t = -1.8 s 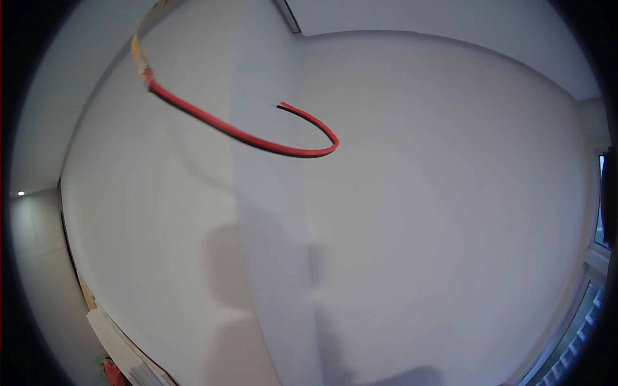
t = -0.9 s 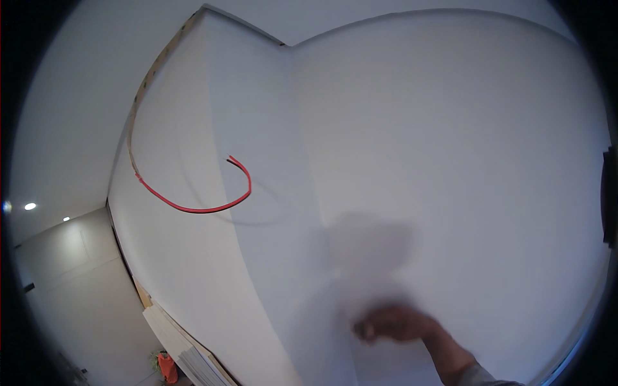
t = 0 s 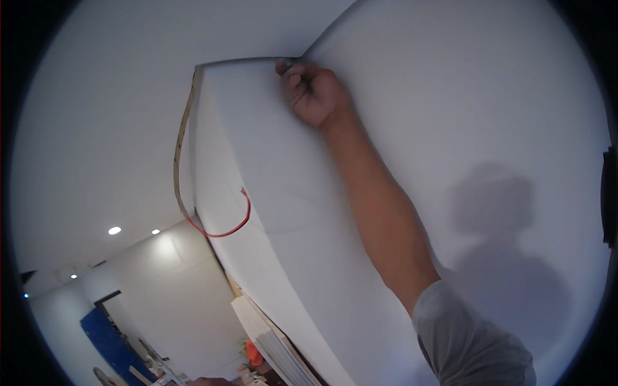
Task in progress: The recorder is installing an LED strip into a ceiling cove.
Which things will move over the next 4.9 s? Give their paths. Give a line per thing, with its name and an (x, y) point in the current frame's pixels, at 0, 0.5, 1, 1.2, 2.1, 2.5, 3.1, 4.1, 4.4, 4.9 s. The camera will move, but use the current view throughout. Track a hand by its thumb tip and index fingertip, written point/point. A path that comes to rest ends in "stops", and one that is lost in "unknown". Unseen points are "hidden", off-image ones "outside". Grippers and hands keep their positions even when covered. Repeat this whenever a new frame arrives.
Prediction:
yellow LED strip with red lead wire: (178, 150) (178, 150) (178, 150) (178, 150) (178, 150) (163, 148) (193, 147) (236, 133) stops
left hand: outside (189, 270)/(199, 254) (266, 92)/(268, 83) (266, 87)/(265, 77) (273, 108)/(263, 68) (183, 111)/(177, 106) (218, 81)/(212, 85) (268, 357)/(265, 354) (271, 360)/(269, 361) (263, 349)/(260, 350)
right hand: (294, 65)/(287, 62) (294, 55)/(295, 53) (289, 59)/(285, 49) (283, 62)/(288, 51) (278, 69)/(275, 49) (267, 71)/(258, 55) (235, 86)/(251, 55) (255, 73)/(268, 48) (279, 60)/(288, 45) (343, 68)/(343, 56)

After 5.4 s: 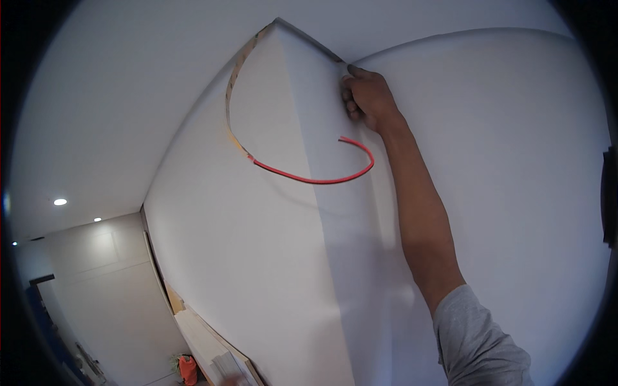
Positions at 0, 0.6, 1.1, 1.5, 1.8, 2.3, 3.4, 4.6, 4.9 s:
yellow LED strip with red lead wire: (228, 96) (227, 132) (252, 193) (312, 180) (322, 186) (339, 177) (334, 168) (386, 166) (404, 189)
short aluminium channel: (312, 41) (312, 41) (320, 70) (321, 90) (327, 104) (323, 91) (299, 95) (338, 95) (339, 93)
left hand: outside (238, 78)/(233, 92) (271, 138)/(253, 124) (318, 118)/(295, 80) (317, 144)/(311, 122) (312, 139)/(302, 130) (310, 98)/(317, 98) (349, 100)/(352, 104) (351, 101)/(354, 103)
right hand: (343, 82)/(346, 72) (322, 85)/(331, 73) (327, 84)/(332, 74) (326, 81)/(316, 77) (322, 73)/(319, 88) (324, 82)/(322, 95) (300, 91)/(306, 96) (369, 136)/(377, 142) (372, 137)/(376, 135)

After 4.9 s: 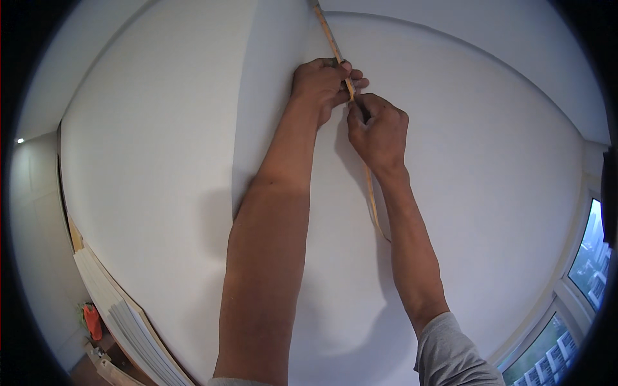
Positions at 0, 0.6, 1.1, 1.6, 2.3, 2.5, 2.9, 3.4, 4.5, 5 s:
yellow LED strip with red lead wire: (367, 169) (363, 174) (376, 179) (368, 175) (386, 160) (382, 164) (374, 154) (363, 137) (338, 136) (308, 154)
short aluminium channel: (335, 50) (335, 51) (334, 51) (334, 52) (335, 53) (336, 55) (336, 55) (334, 52) (328, 50) (315, 23)
left hand: (347, 63)/(347, 67) (345, 65)/(346, 66) (345, 68)/(346, 68) (345, 67)/(347, 69) (346, 63)/(347, 67) (342, 65)/(347, 67) (340, 67)/(346, 66) (341, 65)/(347, 67) (334, 62)/(343, 69) (325, 68)/(315, 70)
right hand: (354, 107)/(357, 107) (352, 106)/(355, 103) (354, 110)/(355, 103) (355, 107)/(354, 99) (365, 105)/(364, 105) (359, 106)/(356, 112) (356, 100)/(357, 113) (354, 97)/(354, 115) (355, 73)/(356, 102) (350, 74)/(355, 107)

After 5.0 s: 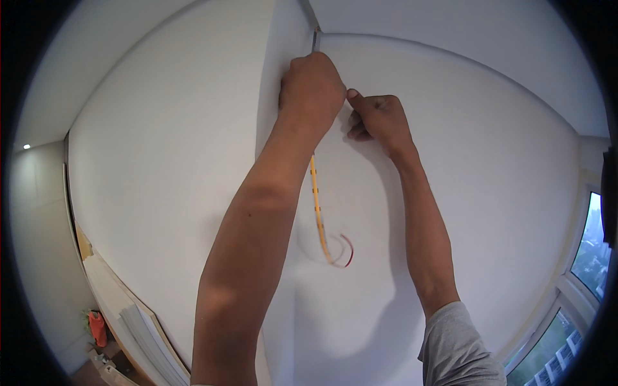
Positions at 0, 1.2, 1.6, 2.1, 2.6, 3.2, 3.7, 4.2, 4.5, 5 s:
yellow LED strip with red lead wire: (313, 166) (185, 31) (182, 23) (175, 156) (300, 90) (295, 170) (352, 134) (369, 126) stops
short aluminium channel: (316, 43) (295, 11) (294, 6) (313, 41) (307, 68) (311, 54) (326, 68) (327, 54) (327, 51) (327, 63)
left hand: (327, 86)/(317, 88) outside outside (275, 49)/(285, 44) (283, 125)/(291, 121) (319, 107)/(309, 100) (332, 79)/(336, 81) (338, 81)/(343, 81) (335, 82)/(345, 83) (326, 77)/(336, 74)
right hand: (350, 90)/(355, 121) (307, 48)/(306, 48) (313, 42)/(313, 40) (320, 40)/(311, 36) (306, 46)/(302, 50) (310, 49)/(302, 55) (316, 54)/(324, 59) (328, 57)/(333, 56) (327, 61)/(336, 60) (326, 48)/(323, 55)

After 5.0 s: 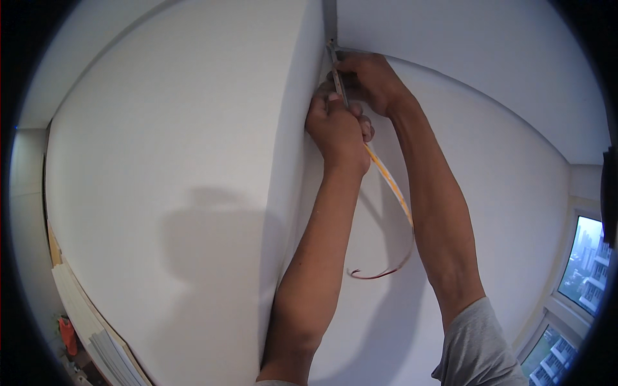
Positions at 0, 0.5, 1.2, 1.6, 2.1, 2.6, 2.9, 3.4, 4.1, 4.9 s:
yellow LED strip with red lead wire: (372, 154) (363, 144) (267, 83) (222, 17) (212, 1) (171, 11) (181, 19) (194, 33) (162, 20) (171, 106)
short aluminium channel: (338, 79) (340, 72) (333, 11) outside outside outside outside outside outside (288, 32)
left hand: (337, 95)/(348, 92) (362, 81)/(360, 76) outside outside outside outside outside outside outside (284, 22)/(271, 37)
right hand: (338, 63)/(332, 70) (338, 66)/(330, 53) (323, 58)/(317, 45) (319, 39)/(321, 37) (329, 41)/(335, 40) (325, 45)/(329, 47) (321, 52)/(322, 47) (320, 47)/(317, 37) (330, 42)/(323, 31) (278, 50)/(295, 21)

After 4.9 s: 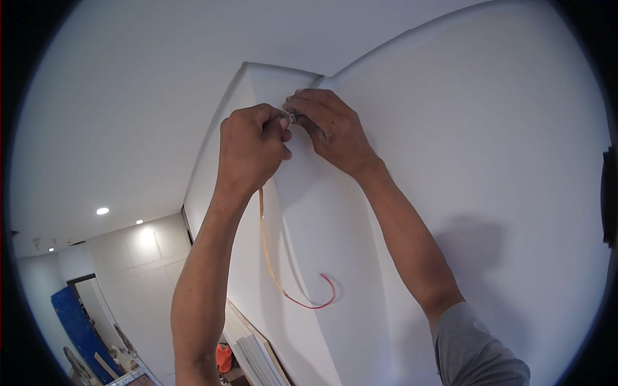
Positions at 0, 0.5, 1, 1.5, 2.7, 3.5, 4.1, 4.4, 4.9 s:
yellow LED strip with red lead wire: (261, 193) (304, 202) (392, 139) (399, 121) (413, 137) (432, 171) (393, 160) (412, 149) (401, 163)
short aluminium channel: (295, 114) (318, 104) (343, 96) (358, 96) (366, 110) (363, 111) (351, 110) (347, 108) (355, 113)
left hand: (283, 117)/(287, 126) (305, 123)/(315, 134) (354, 107)/(365, 107) (372, 98)/(378, 103) (379, 111)/(379, 116) (378, 115)/(380, 118) (368, 119)/(375, 120) (362, 117)/(369, 121) (375, 123)/(375, 124)
right hand: (302, 122)/(292, 103) (324, 117)/(316, 101) (388, 120)/(371, 102) (399, 131)/(402, 130) (397, 137)/(399, 133) (392, 123)/(393, 131) (383, 228)/(369, 213) (421, 224)/(413, 213) (375, 139)/(392, 155)

